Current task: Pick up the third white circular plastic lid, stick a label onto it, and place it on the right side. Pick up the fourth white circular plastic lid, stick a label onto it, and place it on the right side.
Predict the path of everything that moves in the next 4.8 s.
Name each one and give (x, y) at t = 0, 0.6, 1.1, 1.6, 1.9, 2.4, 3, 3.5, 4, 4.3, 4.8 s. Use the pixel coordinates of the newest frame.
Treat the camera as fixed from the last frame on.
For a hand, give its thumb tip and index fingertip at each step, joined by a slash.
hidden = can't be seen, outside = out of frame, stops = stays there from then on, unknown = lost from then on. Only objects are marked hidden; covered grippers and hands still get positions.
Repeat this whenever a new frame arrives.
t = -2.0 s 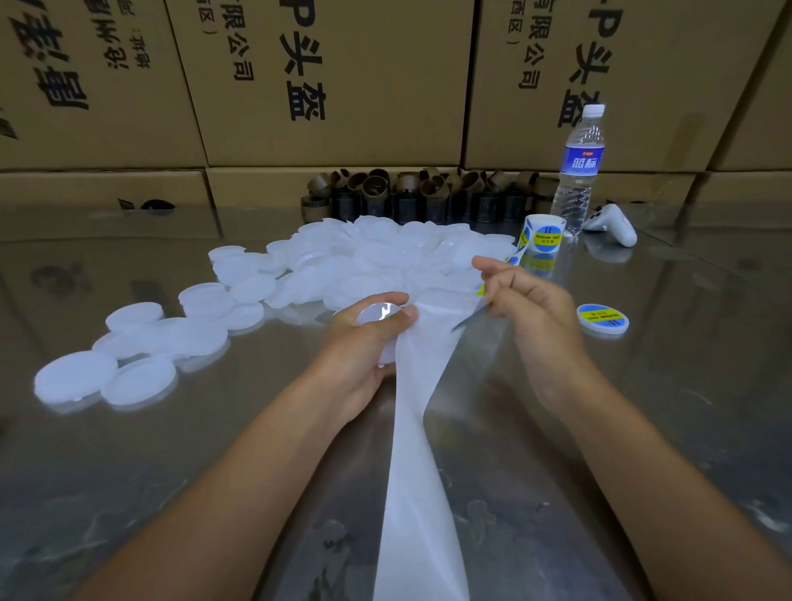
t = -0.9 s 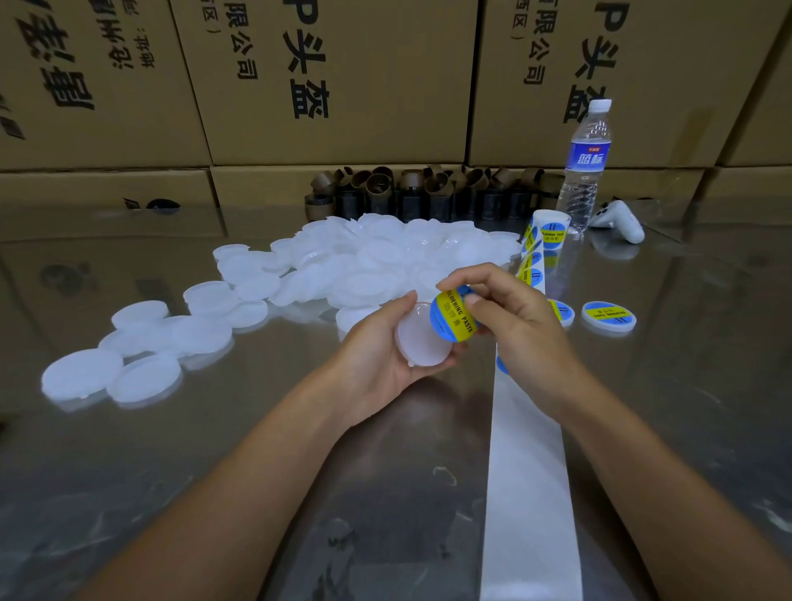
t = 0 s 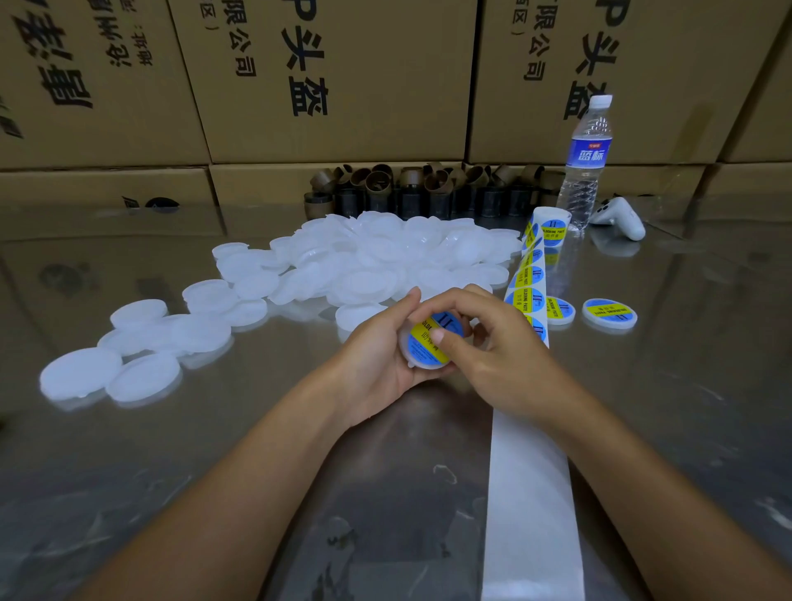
white round plastic lid: (429, 338) (432, 339) (436, 335) (433, 329) (433, 321) (432, 313) (443, 305) (452, 285) (606, 302) (610, 300) (604, 306)
white round plastic lid: hidden hidden hidden hidden hidden hidden hidden hidden (379, 321) (382, 327) (407, 292)
round blue and yellow sticker: (434, 340) (435, 340) (439, 335) (433, 329) (433, 321) (433, 313) (443, 305) (452, 285) (606, 299) (613, 296) (604, 303)
left hand: (419, 289)/(462, 314) (415, 285)/(467, 313) (450, 330)/(475, 320) (453, 326)/(467, 306) (440, 291)/(469, 287) (422, 279)/(452, 275) (447, 312)/(452, 304) (436, 309)/(431, 289) (375, 323)/(376, 302) (364, 330)/(383, 318) (383, 273)/(399, 261)
right hand: (428, 333)/(408, 319) (430, 331)/(410, 318) (434, 322)/(416, 282) (443, 304)/(441, 287) (445, 291)/(452, 297) (430, 315)/(439, 309) (456, 291)/(446, 299) (470, 290)/(467, 260) (596, 304)/(605, 294) (589, 298)/(589, 305) (478, 295)/(468, 282)

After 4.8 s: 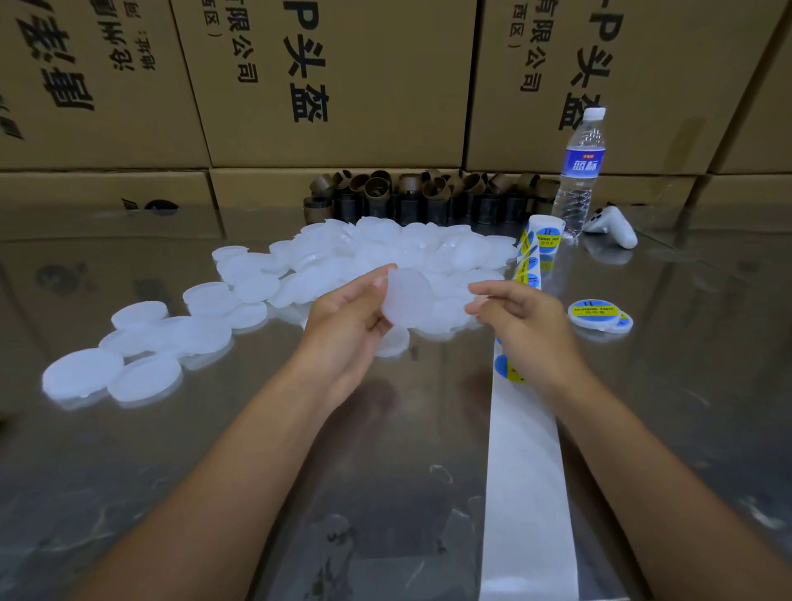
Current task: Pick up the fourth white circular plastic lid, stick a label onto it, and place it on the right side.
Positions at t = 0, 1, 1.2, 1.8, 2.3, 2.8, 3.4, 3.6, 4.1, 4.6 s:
white round plastic lid: (406, 297) (445, 315) (435, 356) (426, 351) (409, 335) (405, 335) (413, 349) (405, 343) stops
label roll with long white backing strip: (517, 394) (517, 394) (517, 394) (517, 394) (522, 389) (501, 381) (454, 370) (442, 369) (436, 373) (431, 376)
round blue and yellow sticker: (509, 368) (509, 368) (509, 368) (509, 368) (509, 368) (496, 353) (461, 324) (450, 316) (448, 324) (448, 331)
round blue and yellow sticker: (519, 337) (519, 337) (519, 337) (519, 337) (519, 337) (502, 322) (475, 283) (468, 279) (462, 283) (465, 290)
left hand: (383, 278)/(398, 267) (413, 279)/(447, 304) (427, 294)/(468, 321) (428, 318)/(459, 318) (403, 302)/(429, 302) (409, 299)/(425, 295) (451, 327)/(457, 322) (440, 322)/(447, 313) (441, 327)/(445, 314) (436, 314)/(448, 313)
right hand: (474, 300)/(465, 288) (460, 300)/(439, 291) (442, 327)/(414, 321) (449, 319)/(445, 302) (553, 312)/(553, 309) (483, 336)/(480, 334) (451, 304)/(451, 295) (460, 290)/(509, 253) (452, 307)/(449, 287) (452, 316)/(452, 309)

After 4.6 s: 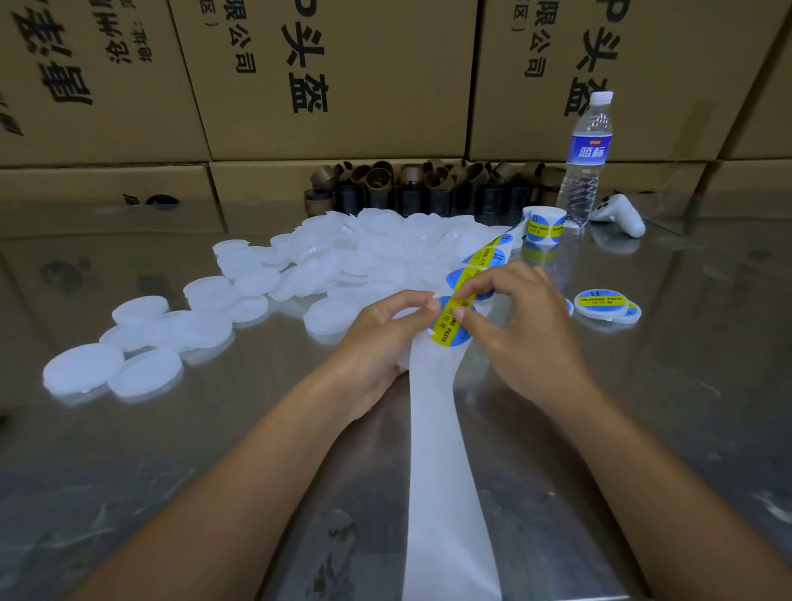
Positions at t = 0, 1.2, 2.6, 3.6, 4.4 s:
white round plastic lid: (407, 335) (399, 336) (429, 340) (433, 344) (433, 335)
label roll with long white backing strip: (433, 368) (437, 366) (514, 411) stops
round blue and yellow sticker: (449, 321) (497, 280) (439, 342) stops
left hand: (439, 305)/(451, 304) (427, 306)/(435, 309) (407, 275)/(459, 318) (410, 277)/(465, 318) (437, 305)/(462, 306)
right hand: (455, 307)/(455, 300) (509, 286)/(498, 292) (434, 324)/(416, 328) (431, 332)/(405, 334) (438, 307)/(448, 259)

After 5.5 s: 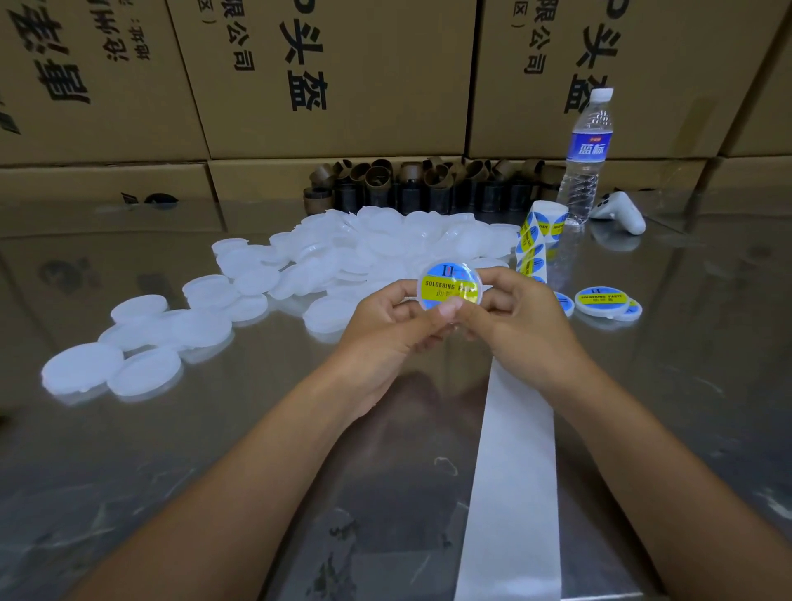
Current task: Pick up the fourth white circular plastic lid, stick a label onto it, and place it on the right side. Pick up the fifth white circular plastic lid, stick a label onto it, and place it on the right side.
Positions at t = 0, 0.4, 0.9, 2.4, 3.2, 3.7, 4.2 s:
white round plastic lid: (449, 290) (447, 296) (512, 265) (566, 296) stops
white round plastic lid: hidden hidden hidden (389, 290) (448, 313) (418, 308) (402, 303)
label roll with long white backing strip: (519, 399) (519, 399) (519, 399) (519, 399) (519, 399) (519, 399) (519, 375)
round blue and yellow sticker: (449, 289) (447, 296) (512, 264) (568, 293) stops
left hand: (452, 301)/(451, 295) (437, 288)/(444, 296) (414, 284)/(419, 282) (411, 303)/(385, 250) (401, 270)/(441, 304) (420, 293)/(429, 296) (404, 290)/(422, 288)
right hand: (445, 297)/(450, 278) (460, 275)/(461, 279) (513, 269)/(531, 246) (488, 288)/(479, 278) (458, 311)/(461, 303) (523, 281)/(524, 242) (519, 320)/(515, 312)

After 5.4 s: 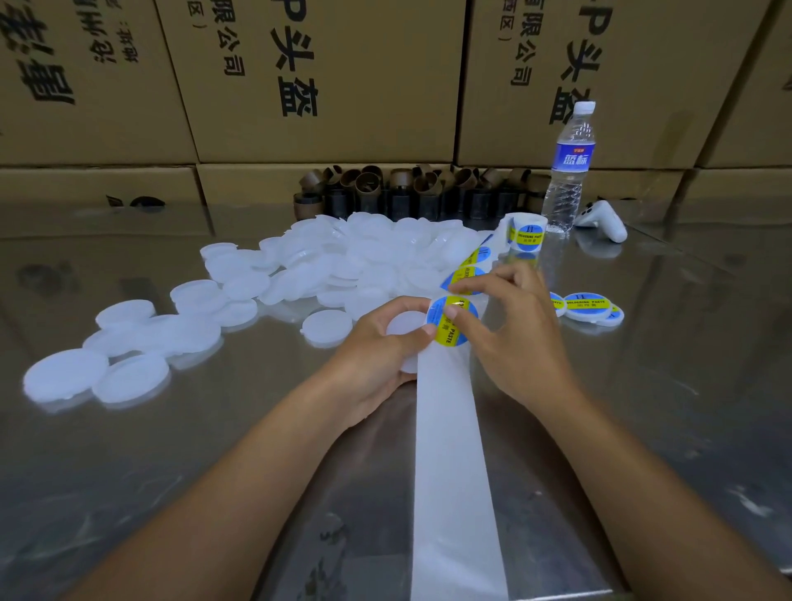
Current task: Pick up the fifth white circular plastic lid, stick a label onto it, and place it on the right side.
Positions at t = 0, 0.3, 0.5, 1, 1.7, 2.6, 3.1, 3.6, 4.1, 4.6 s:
white round plastic lid: (410, 338) (409, 338) (409, 340) (401, 336) (389, 330) (424, 337) (426, 338) (428, 339) (431, 341) (434, 336)
label roll with long white backing strip: (444, 369) (444, 370) (446, 370) (423, 374) (514, 411) stops
round blue and yellow sticker: (452, 321) (451, 321) (451, 327) (434, 342) (492, 238) (439, 313) (434, 339) (435, 340) (436, 341) (436, 335)
left hand: (437, 325)/(446, 310) (436, 325)/(446, 308) (433, 313)/(445, 311) (420, 304)/(445, 311) (392, 299)/(404, 294) (388, 274)/(451, 308) (393, 274)/(451, 310) (397, 273)/(452, 311) (411, 280)/(462, 315) (438, 363)/(461, 318)
right hand: (448, 303)/(448, 284) (447, 303)/(446, 290) (445, 308)/(447, 303) (448, 330)/(444, 329) (486, 269)/(504, 242) (440, 301)/(424, 289) (423, 322)/(414, 317) (423, 326)/(413, 323) (425, 329)/(412, 317) (426, 322)/(409, 292)

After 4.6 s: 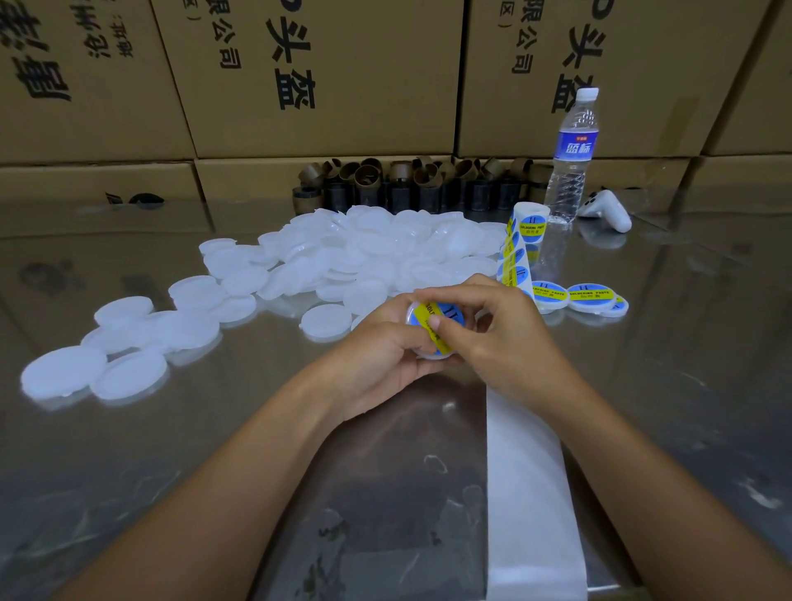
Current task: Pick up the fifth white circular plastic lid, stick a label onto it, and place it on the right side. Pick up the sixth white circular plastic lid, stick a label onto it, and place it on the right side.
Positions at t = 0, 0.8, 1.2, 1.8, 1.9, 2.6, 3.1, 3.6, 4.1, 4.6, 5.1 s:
white round plastic lid: (434, 328) (421, 311) (429, 309) (436, 299) (439, 294) (431, 285) (433, 286) (580, 278) (592, 294) stops
white round plastic lid: hidden hidden hidden hidden hidden hidden hidden (383, 329) (388, 332) (394, 328) (432, 309)
round blue and yellow sticker: (436, 327) (422, 311) (429, 308) (436, 299) (439, 294) (431, 285) (433, 286) (580, 277) (592, 291) stops
left hand: (438, 356)/(462, 310) (423, 278)/(448, 278) (420, 286)/(431, 288) (427, 290)/(431, 288) (435, 298)/(437, 287) (432, 305)/(430, 289) (422, 283)/(435, 282) (361, 301)/(373, 278) (394, 333)/(404, 333) (418, 339)/(406, 298) (459, 340)/(426, 257)
right hand: (425, 315)/(408, 284) (435, 290)/(437, 293) (435, 290)/(433, 293) (430, 304)/(434, 289) (435, 295)/(435, 285) (443, 297)/(441, 261) (454, 286)/(443, 259) (592, 287)/(588, 280) (596, 300)/(597, 291) (480, 306)/(460, 296) (449, 293)/(447, 298)

